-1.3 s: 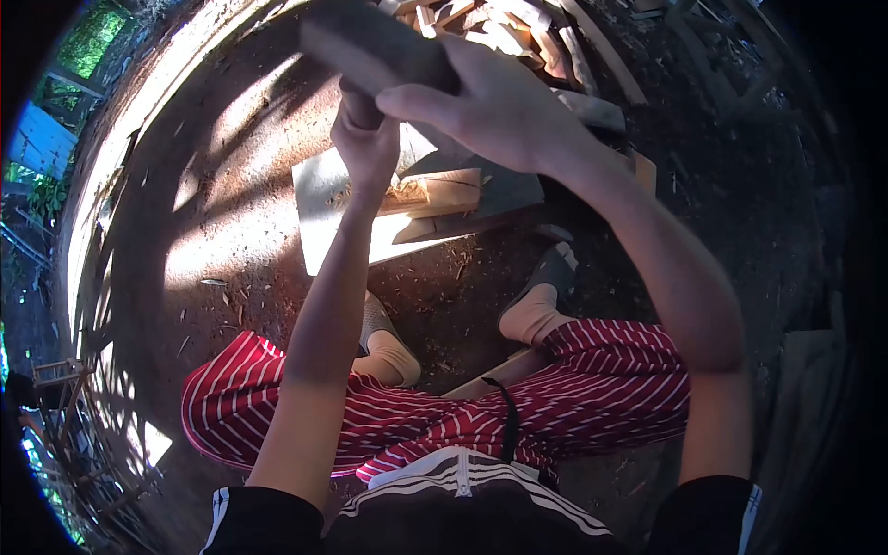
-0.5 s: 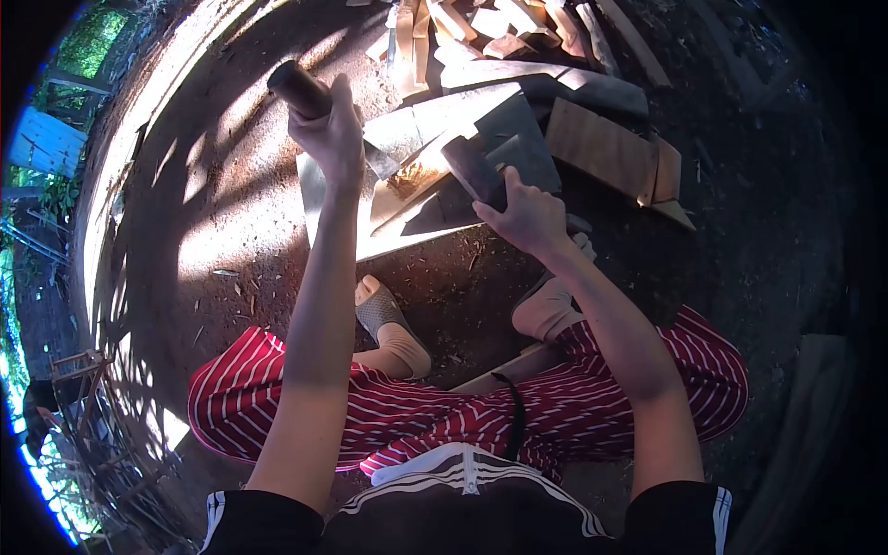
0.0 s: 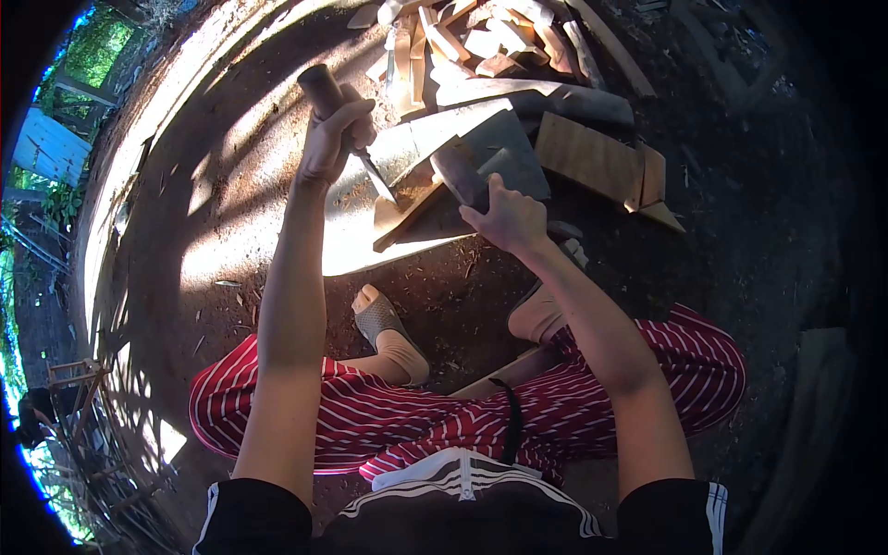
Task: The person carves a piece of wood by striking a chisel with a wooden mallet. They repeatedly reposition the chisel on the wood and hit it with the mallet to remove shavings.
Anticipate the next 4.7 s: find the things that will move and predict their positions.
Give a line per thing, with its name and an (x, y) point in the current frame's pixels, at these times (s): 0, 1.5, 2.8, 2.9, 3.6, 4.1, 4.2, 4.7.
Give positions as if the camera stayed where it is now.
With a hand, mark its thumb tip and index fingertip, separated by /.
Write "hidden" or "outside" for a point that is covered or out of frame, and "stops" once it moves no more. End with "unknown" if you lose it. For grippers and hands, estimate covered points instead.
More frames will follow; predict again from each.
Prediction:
wooden-handled chisel: (347, 132) (291, 154) (315, 148) (314, 147) (327, 129) (326, 132) (330, 123) (344, 117)
dark wooden mallet: (468, 183) (468, 182) (464, 182) (464, 180) (355, 30) (305, 78) (294, 45) (317, 33)
notched wood workpiece: (416, 197) (391, 169) (376, 174) stops
left hand: (368, 103)/(352, 111) (265, 110)/(248, 128) (317, 108)/(297, 116) (318, 109)/(297, 116) (342, 94)/(307, 88) (343, 92)/(312, 81) (349, 90)/(311, 77) (363, 90)/(335, 75)
right hand: (467, 211)/(499, 185) (463, 207)/(495, 187) (460, 207)/(493, 189) (460, 206)/(493, 188) (323, 87)/(359, 37) (281, 98)/(342, 77) (254, 95)/(339, 78) (305, 60)/(348, 26)

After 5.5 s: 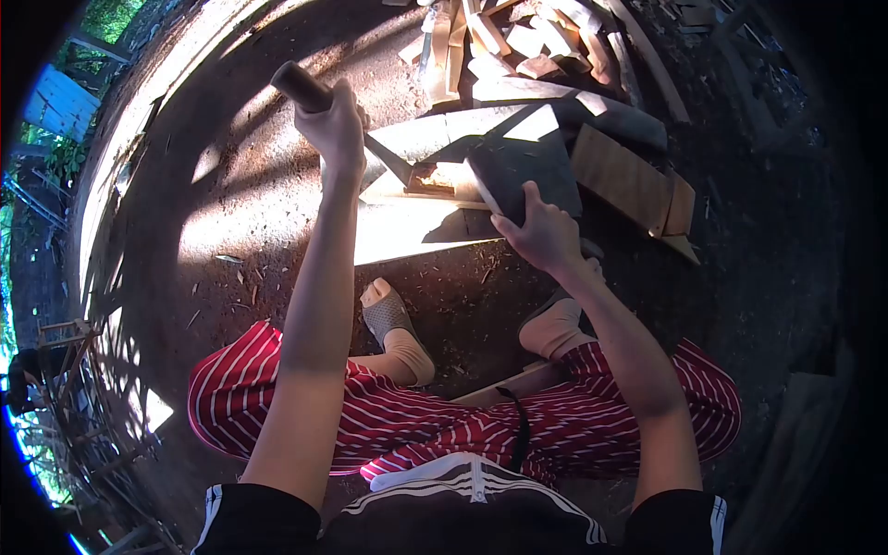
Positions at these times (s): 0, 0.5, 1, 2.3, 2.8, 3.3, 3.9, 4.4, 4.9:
wooden-handled chisel: (344, 123) (380, 136) (327, 102) (404, 179) (372, 84) (437, 81) (464, 85) (466, 90) (473, 91)
dark wooden mallet: (505, 190) (502, 189) (504, 184) (554, 208) (509, 152) (503, 159) stops
notched wood workpiece: (437, 183) (438, 209) (436, 203) (454, 159) (459, 181) stops
left hand: (351, 80)/(334, 91) (404, 96)/(382, 102) (361, 57)/(343, 69) (438, 199)/(409, 179) (415, 87)/(392, 99) (478, 39)/(456, 55) (501, 70)/(483, 69) (504, 75)/(488, 77) (510, 77)/(490, 78)
right hand: (496, 219)/(527, 186) (495, 215)/(527, 193) (494, 212)/(529, 197) (538, 220)/(550, 219) (506, 182)/(536, 159) (500, 185)/(530, 165) stops

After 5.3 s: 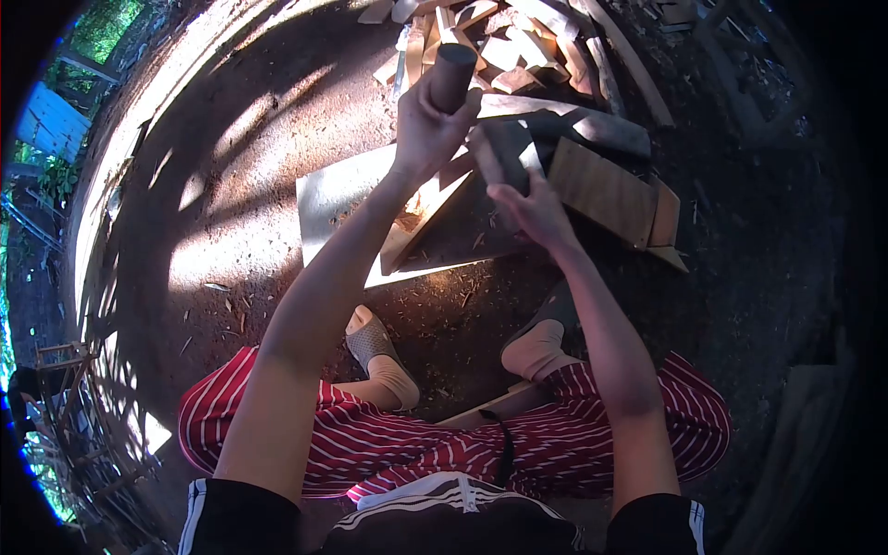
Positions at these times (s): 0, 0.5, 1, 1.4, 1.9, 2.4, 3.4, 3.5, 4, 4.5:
wooden-handled chisel: (443, 108) (465, 114) (448, 105) (446, 112) (394, 167) (392, 146) (416, 133) (429, 132) (404, 131) (407, 125)
dark wooden mallet: (502, 164) (493, 34) (603, 23) (493, 60) (468, 177) stops
left hand: (481, 95)/(463, 93) (499, 112)/(487, 93) (482, 101)/(472, 89) (484, 103)/(474, 93) (434, 140)/(423, 149) (431, 112)/(415, 120) (453, 112)/(441, 117) (464, 117)/(449, 126) (438, 104)/(425, 111) (446, 100)/(433, 104)
right hand: (495, 185)/(520, 173) (492, 44)/(524, 52) (544, 32)/(548, 28) (504, 63)/(546, 72) (470, 208)/(497, 184) (465, 209)/(497, 185) stops

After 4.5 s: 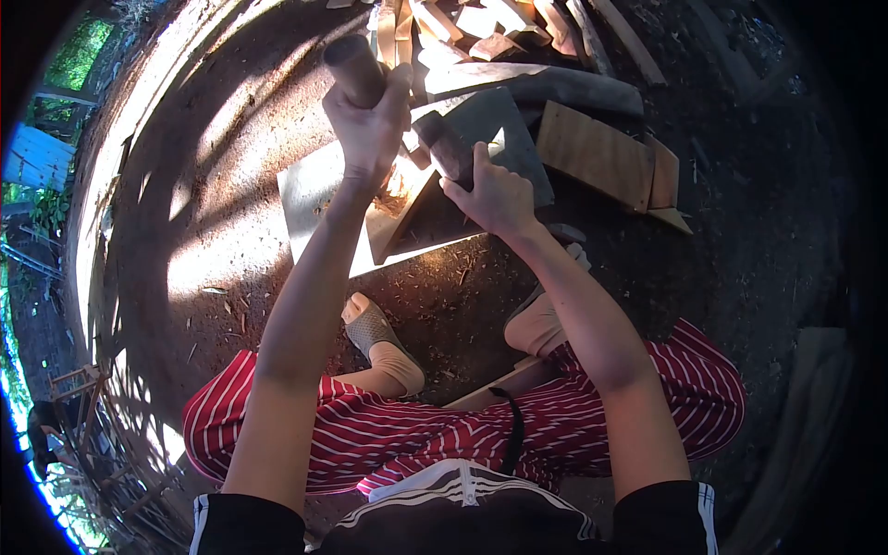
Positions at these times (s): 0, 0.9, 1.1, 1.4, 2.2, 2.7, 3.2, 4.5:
wooden-handled chisel: (370, 103) (409, 87) (406, 87) (412, 86) (401, 102) (398, 94) (384, 101) (317, 144)
dark wooden mallet: (448, 153) (412, 11) outside outside (421, 52) outside (381, 38) (446, 139)
left hand: (409, 72)/(395, 77) (435, 75)/(425, 73) (435, 76)/(423, 72) (440, 77)/(428, 77) (441, 86)/(433, 87) (430, 81)/(424, 83) (420, 76)/(416, 88) (338, 99)/(325, 118)
right hand: (447, 185)/(481, 156) (405, 33)/outside (400, 31)/outside outside (425, 95)/(473, 8) (373, 39)/(428, 11) (376, 95)/(421, 13) (448, 178)/(478, 142)

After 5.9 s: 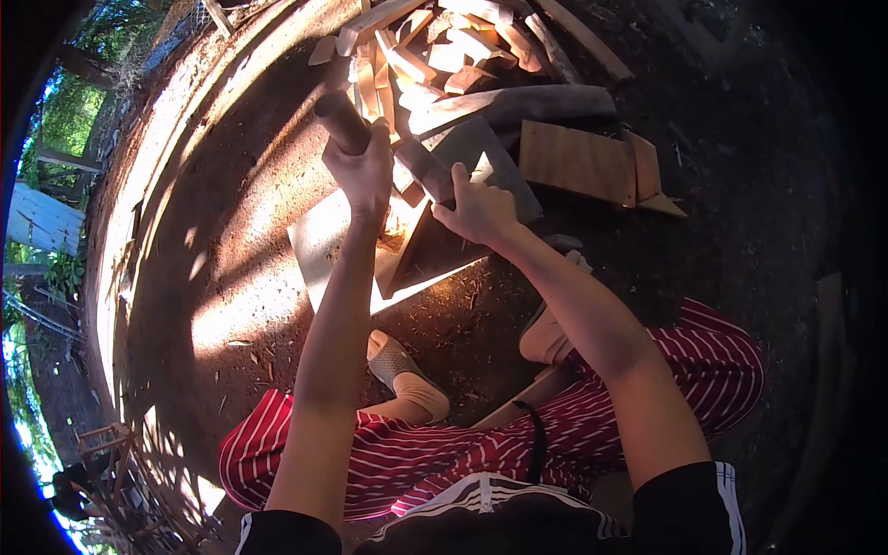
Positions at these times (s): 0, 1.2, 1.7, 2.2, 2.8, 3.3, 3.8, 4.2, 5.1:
wooden-handled chisel: (359, 148) (365, 151) (354, 152) (364, 151) (326, 194) (322, 174) (333, 163) (339, 163) (356, 157)
dark wooden mallet: (430, 175) (322, 73) (306, 67) (300, 64) (436, 181) stops
left hand: (383, 124)/(372, 127) (386, 127)/(379, 131) (378, 130)/(371, 137) (389, 128)/(381, 135) (344, 159)/(334, 168) (337, 141)/(329, 153) (354, 131)/(347, 141) (363, 134)/(356, 143) (372, 132)/(366, 141)
right hand: (441, 210)/(462, 175) (340, 127)/(366, 57) (329, 153)/(360, 84) (332, 138)/(363, 54) (444, 210)/(464, 172) (443, 215)/(467, 185) stops

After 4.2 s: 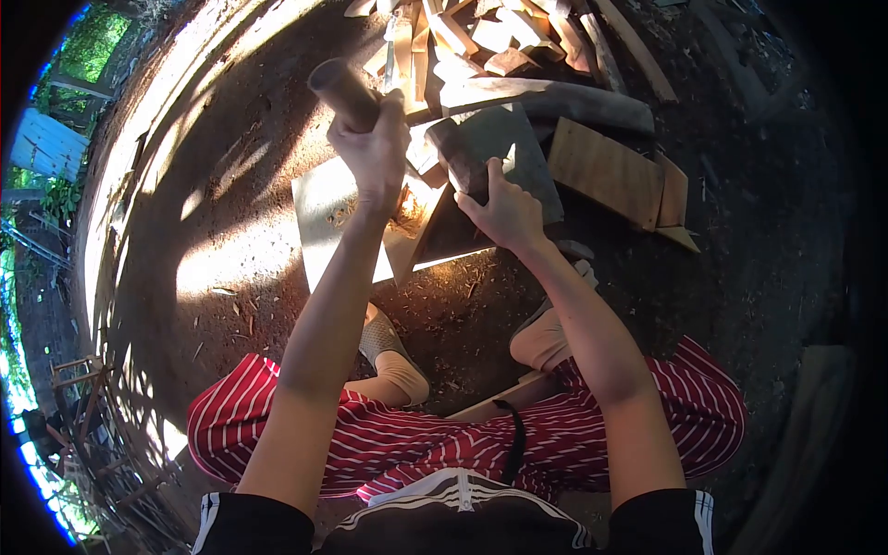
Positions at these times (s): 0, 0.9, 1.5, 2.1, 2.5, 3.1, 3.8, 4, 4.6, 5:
wooden-handled chisel: (366, 123) (386, 120) (384, 118) (381, 108) (412, 87) (410, 99) (391, 115) (394, 105) (404, 120) (407, 113)
dark wooden mallet: (461, 162) (464, 164) (463, 163) (463, 163) (466, 163) outside (375, 44) outside (397, 50) outside
left hand: (400, 97)/(389, 105) (409, 96)/(401, 105) (418, 91)/(403, 99) (413, 85)/(402, 91) (440, 75)/(428, 82) (436, 86)/(424, 87) (423, 86)/(410, 86) (427, 86)/(414, 89) (436, 94)/(419, 86) (438, 97)/(429, 95)
right hand: (463, 199)/(493, 173) (463, 199)/(494, 175) (463, 200)/(494, 177) (462, 199)/(493, 175) (461, 199)/(494, 173) (398, 31)/outside (394, 89)/outside (351, 48)/(396, 7) (394, 95)/(450, 37) (391, 65)/(454, 70)

